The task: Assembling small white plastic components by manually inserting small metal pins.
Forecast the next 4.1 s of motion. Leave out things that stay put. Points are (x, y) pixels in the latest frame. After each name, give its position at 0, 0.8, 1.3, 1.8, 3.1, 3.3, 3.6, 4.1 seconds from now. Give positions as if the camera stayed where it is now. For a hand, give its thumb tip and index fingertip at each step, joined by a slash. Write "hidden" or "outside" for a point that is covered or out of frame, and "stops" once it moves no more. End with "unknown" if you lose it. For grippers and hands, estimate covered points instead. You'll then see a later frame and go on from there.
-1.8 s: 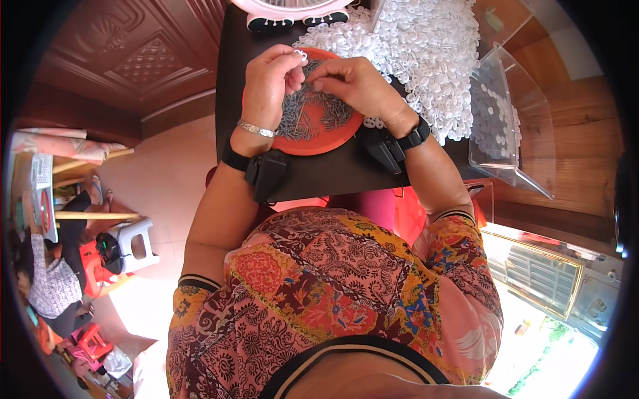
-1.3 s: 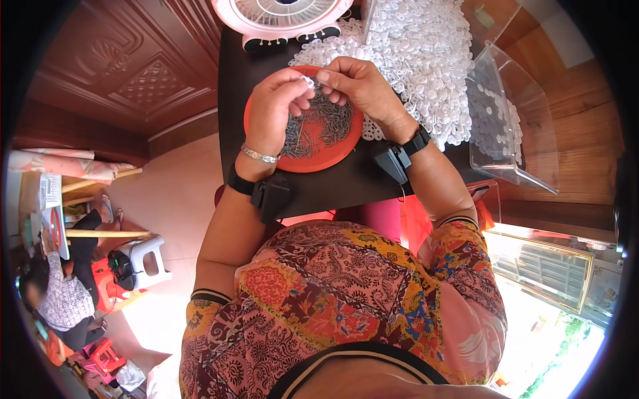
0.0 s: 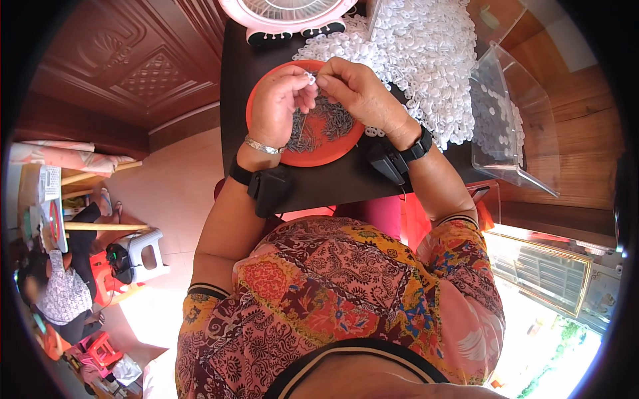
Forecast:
small white plastic piece: (310, 78) (316, 79) (319, 83) (321, 85) (316, 77) (313, 78) (319, 79) (313, 77)
small white plastic piece: hidden hidden hidden hidden hidden (360, 55) (334, 74) (326, 75)
left hand: (301, 75)/(312, 84) (316, 82)/(317, 91) (317, 87)/(317, 96) (319, 90)/(316, 99) (313, 79)/(316, 89) (312, 80)/(315, 89) (317, 81)/(320, 92) (310, 79)/(313, 90)
right hand: (322, 81)/(323, 85) (330, 74)/(328, 77) (330, 79)/(328, 82) (331, 82)/(330, 82) (372, 68)/(370, 57) (363, 60)/(359, 52) (340, 69)/(334, 65) (337, 74)/(326, 65)

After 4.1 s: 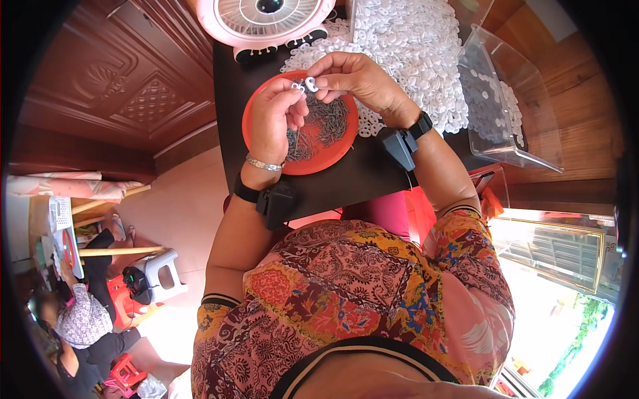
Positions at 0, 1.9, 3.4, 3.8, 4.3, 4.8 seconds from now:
right hand: (321, 81)/(310, 75) (316, 79)/(308, 74) (305, 103)/(299, 87) (306, 101)/(302, 91) (500, 32)/(510, 24) (370, 84)/(364, 79)

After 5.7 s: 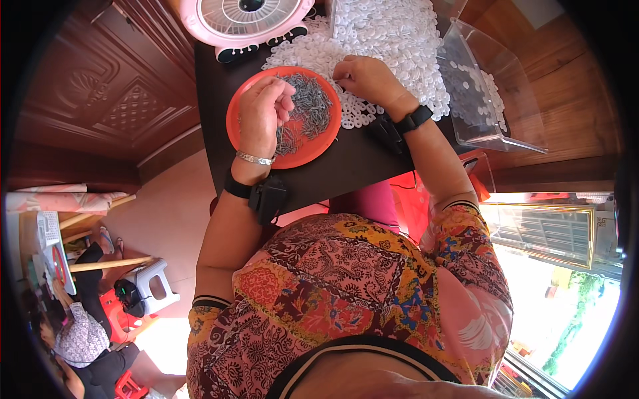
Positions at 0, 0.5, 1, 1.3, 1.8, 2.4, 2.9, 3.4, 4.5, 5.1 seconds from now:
small white plastic piece: hidden (313, 77) (285, 82) (270, 79) (269, 79) (284, 85) (289, 86) (290, 89) (296, 91) (289, 87)
left hand: (277, 83)/(291, 91) (290, 86)/(301, 92) (287, 85)/(293, 93) (269, 80)/(278, 89) (266, 81)/(275, 89) (283, 86)/(289, 92) (289, 88)/(294, 97) (290, 89)/(296, 99) (293, 91)/(298, 103) (289, 88)/(296, 97)
right hand: (343, 81)/(341, 77) (321, 80)/(315, 78) (296, 87)/(296, 86) (305, 100)/(301, 92) (298, 110)/(298, 106) (298, 76)/(294, 79) (296, 75)/(294, 79) (294, 79)/(292, 83) (296, 82)/(294, 87) (311, 57)/(306, 59)

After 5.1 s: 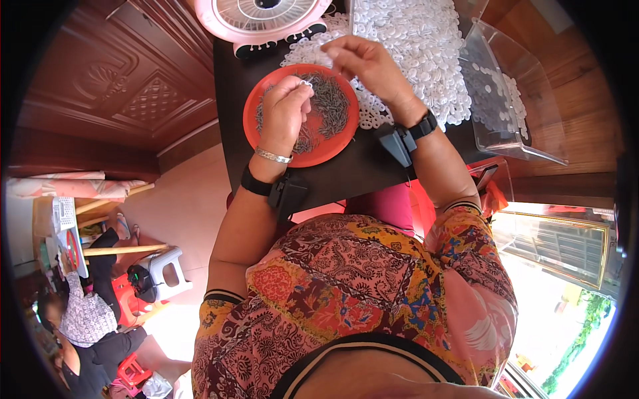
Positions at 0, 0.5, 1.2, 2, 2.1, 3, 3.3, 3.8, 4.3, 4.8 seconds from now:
small white plastic piece: hidden hidden hidden (322, 72) (321, 74) (316, 76) (316, 77) (310, 83) (310, 83) (311, 90)
right hand: (329, 55)/(325, 57) (378, 72)/(377, 68) (378, 79)/(376, 75) (330, 69)/(323, 68) (329, 71)/(322, 69) (324, 75)/(318, 72) (323, 76)/(317, 73) (319, 86)/(311, 78) (314, 98)/(311, 77) (309, 103)/(306, 81)

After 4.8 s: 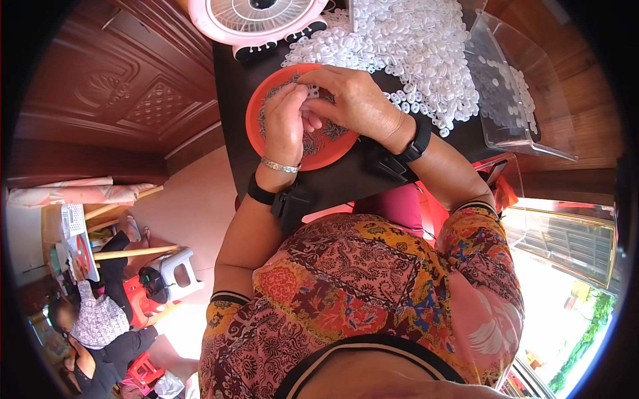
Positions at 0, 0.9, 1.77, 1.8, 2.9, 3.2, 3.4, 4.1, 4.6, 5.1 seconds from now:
small white plastic piece: (313, 92) (316, 94) (344, 53) (361, 39) hidden hidden hidden hidden hidden hidden
small white plastic piece: (313, 91) (316, 93) (344, 52) (361, 38) hidden hidden hidden hidden hidden hidden
small white plastic piece: hidden hidden hidden hidden hidden hidden (376, 65) (309, 81) (305, 84) (281, 77)
right hand: (311, 104)/(306, 82) (313, 102)/(308, 87) (348, 64)/(351, 43) (365, 50)/(371, 30) (380, 78)/(369, 70) (391, 73)/(390, 69) (382, 68)/(381, 62) (320, 87)/(314, 79) (322, 92)/(313, 80) (324, 111)/(318, 105)

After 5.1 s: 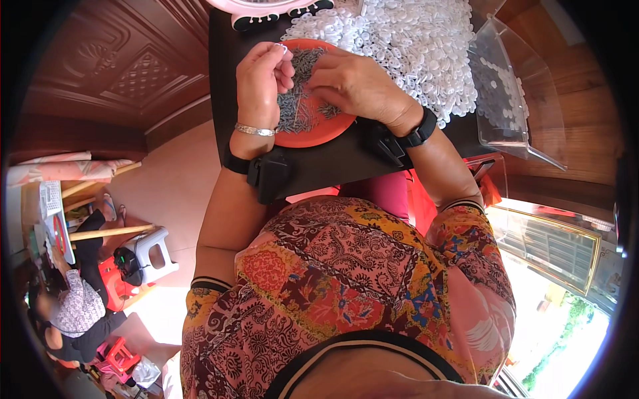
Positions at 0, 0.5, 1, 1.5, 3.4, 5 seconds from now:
small white plastic piece: (283, 48) (290, 47) (293, 49) (308, 56) hidden (314, 59)
small metal pin: hidden hidden (315, 76) (328, 58) hidden hidden
left hand: (282, 48)/(293, 57) (286, 48)/(297, 58) (290, 49)/(301, 60) (305, 57)/(316, 66) unknown
right hand: (323, 88)/(318, 82) (319, 105)/(316, 102) (324, 80)/(325, 74) (335, 58)/(323, 54) (335, 69)/(327, 60) (373, 102)/(371, 95)

